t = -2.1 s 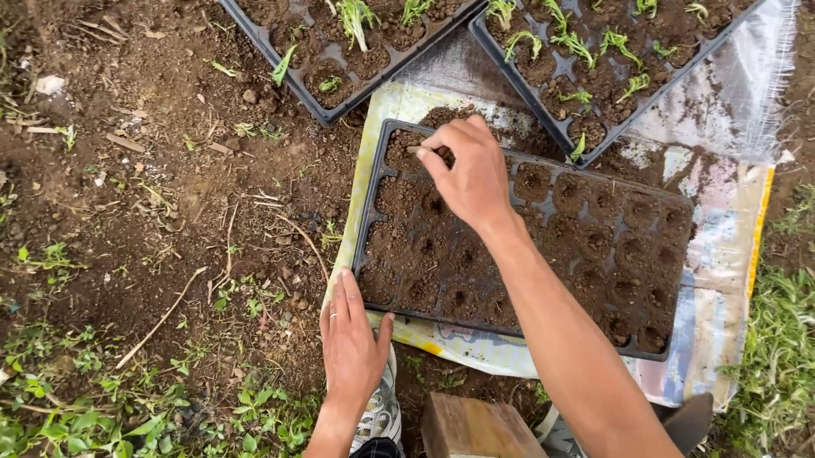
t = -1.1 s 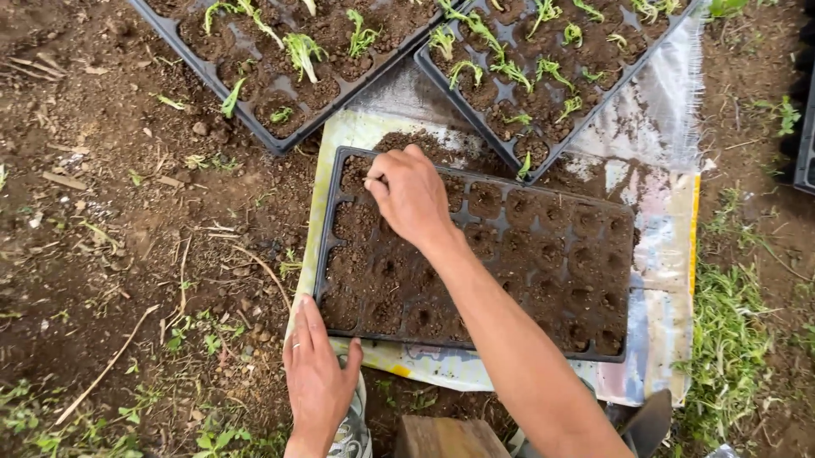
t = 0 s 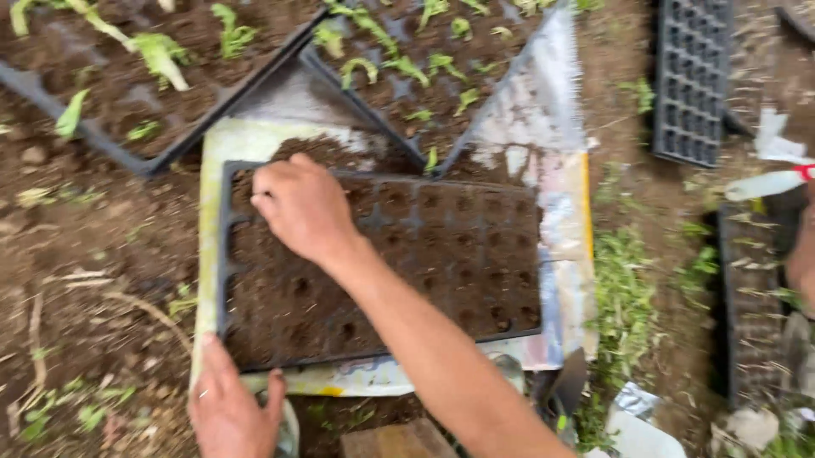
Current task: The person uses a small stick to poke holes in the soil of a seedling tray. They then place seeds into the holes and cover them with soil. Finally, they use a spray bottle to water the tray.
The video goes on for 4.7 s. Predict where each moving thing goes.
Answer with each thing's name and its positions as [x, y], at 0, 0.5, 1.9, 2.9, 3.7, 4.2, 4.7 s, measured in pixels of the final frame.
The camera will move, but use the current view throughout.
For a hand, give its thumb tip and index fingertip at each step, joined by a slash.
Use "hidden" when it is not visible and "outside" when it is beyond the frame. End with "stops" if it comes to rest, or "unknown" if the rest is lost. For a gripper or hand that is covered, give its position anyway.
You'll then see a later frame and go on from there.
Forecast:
small wooden stick: hidden hidden [254, 193] [253, 247] [250, 241] [244, 238] [244, 232]
left hand: [275, 372]/[207, 339] [275, 373]/[204, 339] [274, 370]/[204, 342] [248, 367]/[209, 340] [256, 370]/[207, 341] stops
right hand: [253, 197]/[272, 211] [249, 194]/[265, 207] [254, 199]/[262, 195] [258, 255]/[267, 249] [258, 246]/[264, 245] [252, 242]/[260, 243] [251, 239]/[260, 235]

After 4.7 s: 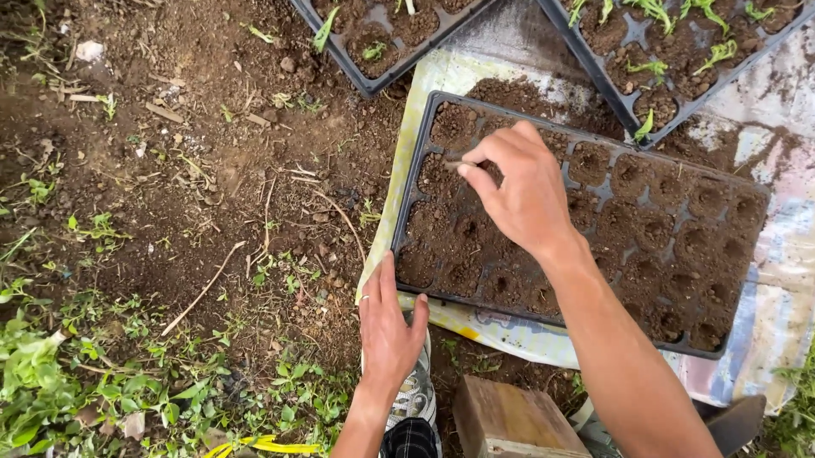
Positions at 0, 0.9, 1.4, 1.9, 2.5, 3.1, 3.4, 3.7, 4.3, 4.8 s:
small wooden stick: [455, 163] [444, 173] [447, 170] [461, 177] [433, 226] [437, 229] [433, 223] [427, 226] [429, 227] [437, 221]
right hand: [459, 171]/[468, 169] [443, 179]/[456, 179] [451, 174]/[459, 180] [474, 182]/[476, 183] [436, 233]/[445, 229] [441, 235]/[450, 234] [435, 227]/[445, 229] [427, 236]/[439, 234] [433, 230]/[438, 232] [443, 225]/[445, 228]

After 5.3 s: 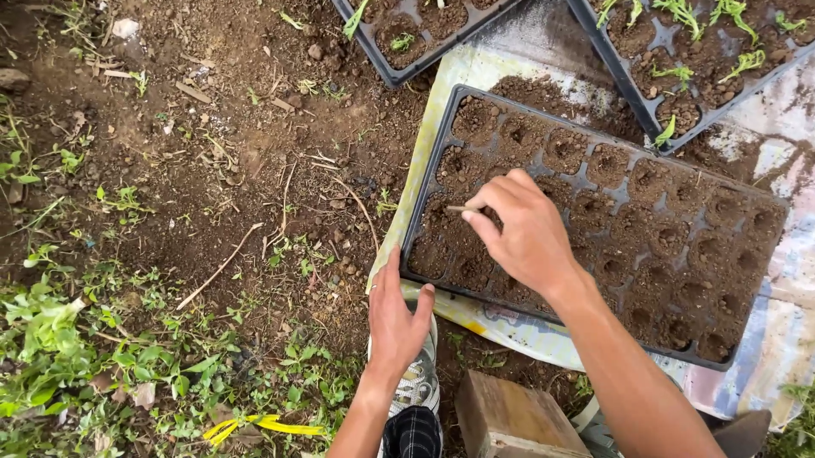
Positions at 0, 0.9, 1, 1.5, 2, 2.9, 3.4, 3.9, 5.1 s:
small wooden stick: [458, 209] [455, 209] [454, 209] [449, 219] [460, 219] [430, 262] stops
left hand: [431, 291]/[397, 247] [431, 290]/[396, 248] [430, 288]/[396, 247] [427, 291]/[395, 250] [423, 297]/[392, 249] [414, 308]/[394, 251] stops
right hand: [469, 213]/[471, 217] [465, 211]/[470, 219] [461, 211]/[467, 219] [455, 225]/[461, 230] [474, 222]/[475, 230] [436, 268]/[442, 274] [432, 270]/[447, 274] [442, 271]/[448, 273] [435, 270]/[439, 272]

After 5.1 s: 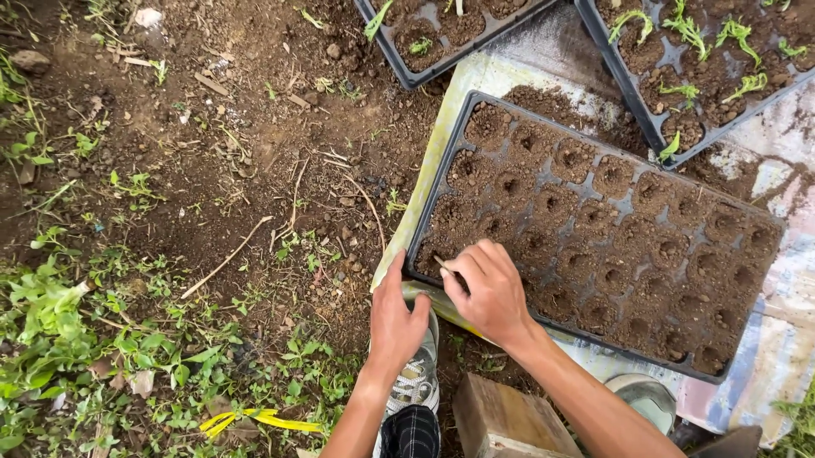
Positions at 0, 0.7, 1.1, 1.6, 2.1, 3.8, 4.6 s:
small wooden stick: [441, 262] [440, 261] [455, 253] outside hidden hidden hidden
left hand: [423, 300]/[404, 250] [421, 297]/[404, 249] [416, 296]/[403, 251] [399, 344]/[391, 312] [420, 374]/[397, 330] [398, 345]/[388, 324] [385, 347]/[376, 321]
right hand: [445, 269]/[449, 271] [444, 269]/[448, 270] [464, 260]/[465, 260] outside [780, 417]/[774, 411] outside outside

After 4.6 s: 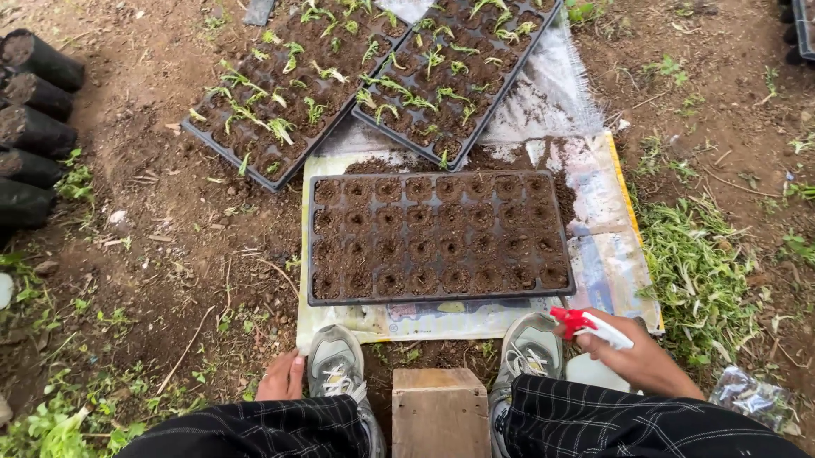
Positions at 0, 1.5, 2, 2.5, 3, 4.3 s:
white spray bottle with red nozzle: [599, 354] [646, 373] [687, 379] [695, 369] [589, 345] [531, 341]
right hand: [573, 338]/[555, 324] [637, 371]/[628, 349] [669, 369]/[658, 354] [674, 351]/[674, 342] [573, 332]/[568, 307] [500, 329]/[499, 317]

